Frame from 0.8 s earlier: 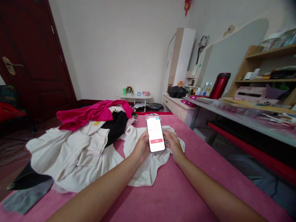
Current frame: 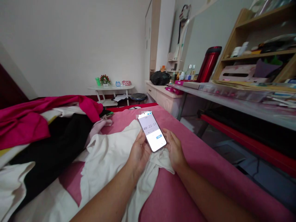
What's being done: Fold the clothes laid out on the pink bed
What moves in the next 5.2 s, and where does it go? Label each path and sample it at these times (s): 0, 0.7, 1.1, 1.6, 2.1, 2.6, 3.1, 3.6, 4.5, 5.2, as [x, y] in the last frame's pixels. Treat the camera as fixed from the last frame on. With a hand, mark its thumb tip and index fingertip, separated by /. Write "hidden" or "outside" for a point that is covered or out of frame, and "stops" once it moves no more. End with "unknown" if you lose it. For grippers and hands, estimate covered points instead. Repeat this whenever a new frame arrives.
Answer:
smartphone: [152, 131] [153, 133] [154, 133] [157, 135] [159, 136] [160, 137] [159, 136] [149, 131] stops
left hand: [147, 131]/[148, 124] [147, 133]/[150, 125] [149, 134]/[151, 125] [152, 135]/[153, 126] [155, 136]/[156, 127] [155, 136]/[156, 128] [155, 136]/[156, 127] [145, 132]/[146, 124] [144, 132]/[146, 125] [143, 132]/[145, 126]
right hand: [168, 132]/[162, 130] [161, 139]/[166, 131] [164, 136]/[167, 130] [169, 135]/[168, 123] [166, 136]/[166, 122] [173, 133]/[176, 124] [167, 136]/[173, 126] [159, 140]/[163, 129] [150, 153]/[157, 131] [152, 150]/[157, 131]

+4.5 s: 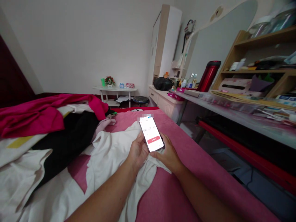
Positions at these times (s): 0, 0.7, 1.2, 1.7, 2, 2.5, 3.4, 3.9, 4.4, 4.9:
smartphone: [151, 133] [151, 133] [151, 134] [151, 133] [151, 133] [155, 134] [158, 134] [159, 134] [162, 132] [171, 128]
left hand: [146, 132]/[148, 127] [145, 133]/[148, 127] [145, 133]/[147, 127] [145, 133]/[147, 127] [145, 133]/[148, 127] [147, 133]/[154, 132] [153, 134]/[157, 129] [152, 134]/[158, 132] [147, 133]/[156, 130] [148, 134]/[156, 132]
right hand: [150, 152]/[158, 132] [152, 150]/[158, 132] [152, 150]/[158, 133] [152, 150]/[157, 134] [152, 150]/[157, 134] [151, 148]/[160, 134] [155, 147]/[165, 131] [156, 147]/[168, 130] [160, 145]/[171, 129] [167, 148]/[186, 124]

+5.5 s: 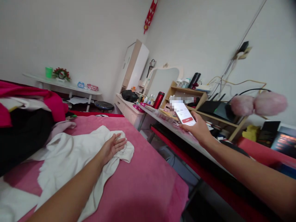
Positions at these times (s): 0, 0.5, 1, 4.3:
smartphone: [183, 113] [207, 143] [206, 146] [206, 146]
right hand: [179, 126]/[188, 113] [216, 149]/[213, 138] unknown

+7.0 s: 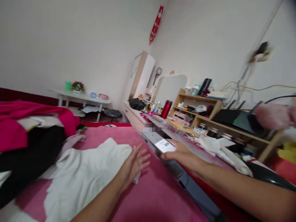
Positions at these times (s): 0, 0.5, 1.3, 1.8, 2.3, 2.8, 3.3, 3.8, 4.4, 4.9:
smartphone: [158, 142] [114, 146] [117, 149] [118, 150] stops
left hand: [137, 147]/[144, 145] [105, 143]/[116, 141] [108, 145]/[118, 144] [108, 145]/[118, 144] [112, 146]/[120, 144] [111, 146]/[121, 145] [111, 146]/[120, 144] [108, 145]/[118, 143] stops
right hand: [162, 156]/[160, 145] [114, 158]/[121, 146] [126, 152]/[124, 149] [129, 150]/[128, 147] [125, 152]/[127, 141] [128, 152]/[134, 141] [131, 151]/[133, 145] [127, 152]/[128, 147] [128, 152]/[126, 149] [128, 162]/[126, 152]

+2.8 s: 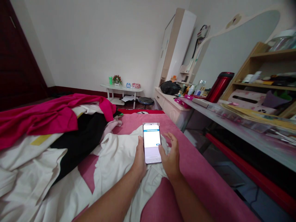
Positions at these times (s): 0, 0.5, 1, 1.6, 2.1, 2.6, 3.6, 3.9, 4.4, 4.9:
right hand: [161, 145]/[169, 134] [164, 144]/[167, 137] [160, 145]/[161, 139] [162, 145]/[159, 141] [162, 157]/[159, 144] [164, 161]/[159, 145] stops

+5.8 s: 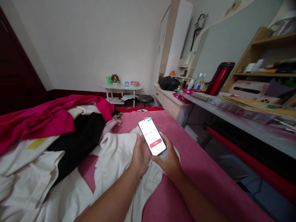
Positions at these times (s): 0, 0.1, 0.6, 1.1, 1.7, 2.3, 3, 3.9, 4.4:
smartphone: [152, 137] [153, 137] [160, 137] [170, 130] outside outside outside outside hidden
left hand: [140, 133]/[152, 131] [142, 134]/[154, 131] [150, 136]/[164, 133] [152, 137]/[164, 135] [153, 139]/[164, 140] [156, 139]/[164, 140] [156, 143]/[160, 141] [149, 136]/[151, 136] [153, 139]/[155, 139]
right hand: [153, 154]/[163, 135] [153, 153]/[165, 134] [157, 151]/[170, 131] [168, 149]/[182, 121] outside unknown

